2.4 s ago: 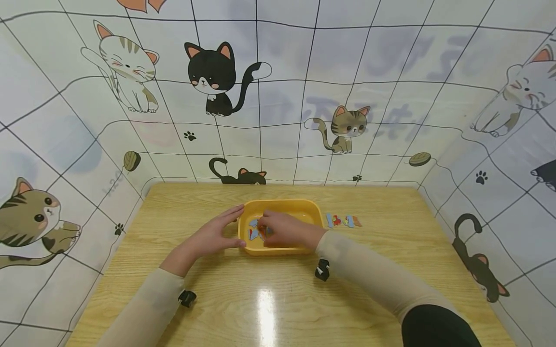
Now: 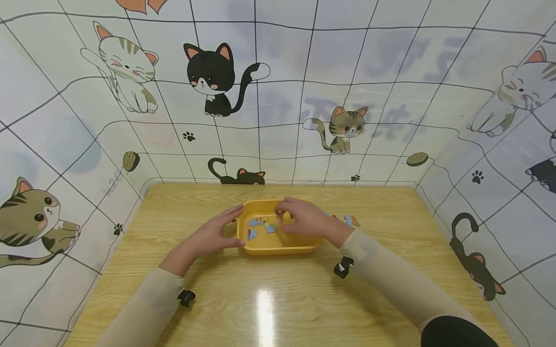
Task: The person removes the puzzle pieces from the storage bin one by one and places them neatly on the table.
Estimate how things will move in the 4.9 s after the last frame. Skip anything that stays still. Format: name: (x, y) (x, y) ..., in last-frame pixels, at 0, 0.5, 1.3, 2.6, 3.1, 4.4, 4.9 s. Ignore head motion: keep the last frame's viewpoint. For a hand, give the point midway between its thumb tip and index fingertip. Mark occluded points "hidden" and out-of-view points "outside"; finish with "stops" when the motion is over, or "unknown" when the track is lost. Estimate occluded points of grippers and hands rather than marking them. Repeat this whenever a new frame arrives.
orange puzzle piece: (281, 220) (294, 216) (318, 212) (354, 211) (361, 214) (362, 220) (362, 220)
right hand: (281, 221) (294, 216) (320, 212) (353, 212) (363, 215) (364, 221) (364, 221)

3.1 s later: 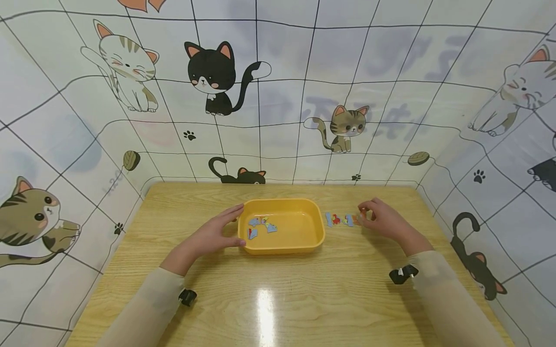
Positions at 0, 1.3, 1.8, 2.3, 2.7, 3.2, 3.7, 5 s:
right hand: (364, 214) (365, 220) (365, 220) (364, 218) (358, 214) (334, 212) (304, 216) (256, 229)

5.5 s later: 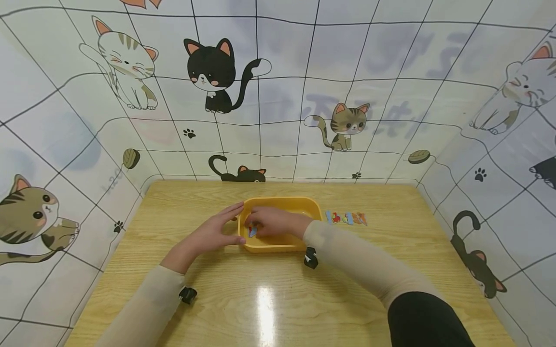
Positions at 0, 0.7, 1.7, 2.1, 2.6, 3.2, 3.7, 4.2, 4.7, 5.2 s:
blue and red puzzle piece: (253, 231) (254, 231) (269, 223) (280, 219) (296, 214) (321, 209) (337, 209) (353, 210) (365, 213) (371, 215)
right hand: (254, 230) (255, 233) (269, 224) (281, 220) (299, 215) (322, 210) (338, 210) (354, 211) (366, 214) (372, 216)

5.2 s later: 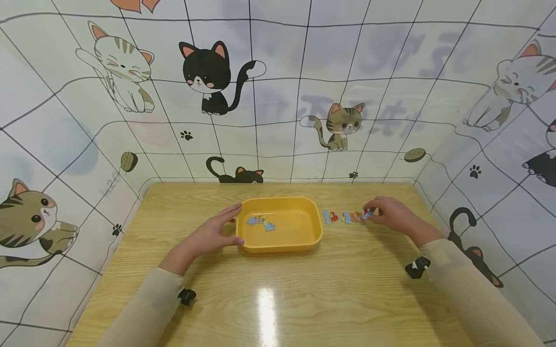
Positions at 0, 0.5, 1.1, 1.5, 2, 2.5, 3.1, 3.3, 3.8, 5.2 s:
right hand: (369, 215) (372, 217) (372, 218) (371, 219) (369, 213) (353, 204) (330, 202) (319, 203) (294, 210) (267, 226)

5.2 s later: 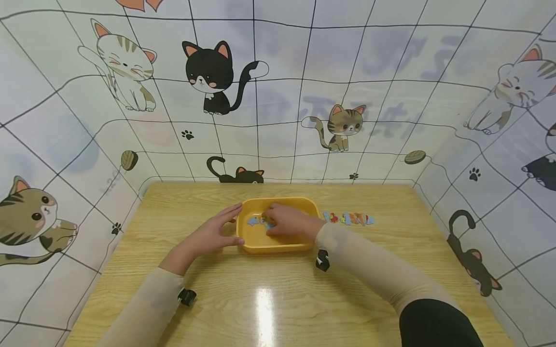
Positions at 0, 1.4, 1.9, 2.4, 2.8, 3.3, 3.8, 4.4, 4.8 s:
blue, white and yellow puzzle piece: (268, 226) (269, 225) (282, 216) (302, 208) (323, 205) (351, 206) (376, 210) (380, 216) (381, 218)
right hand: (267, 226) (273, 228) (283, 217) (303, 208) (324, 205) (351, 206) (376, 211) (382, 217) (382, 219)

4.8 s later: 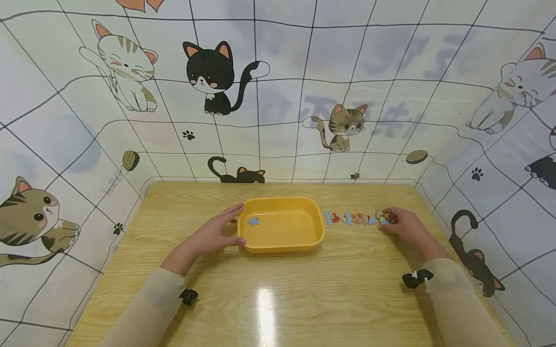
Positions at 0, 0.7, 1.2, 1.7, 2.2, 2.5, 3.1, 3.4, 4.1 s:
right hand: (384, 219) (382, 220) (377, 214) (341, 205) (291, 212) (268, 219) (256, 224) stops

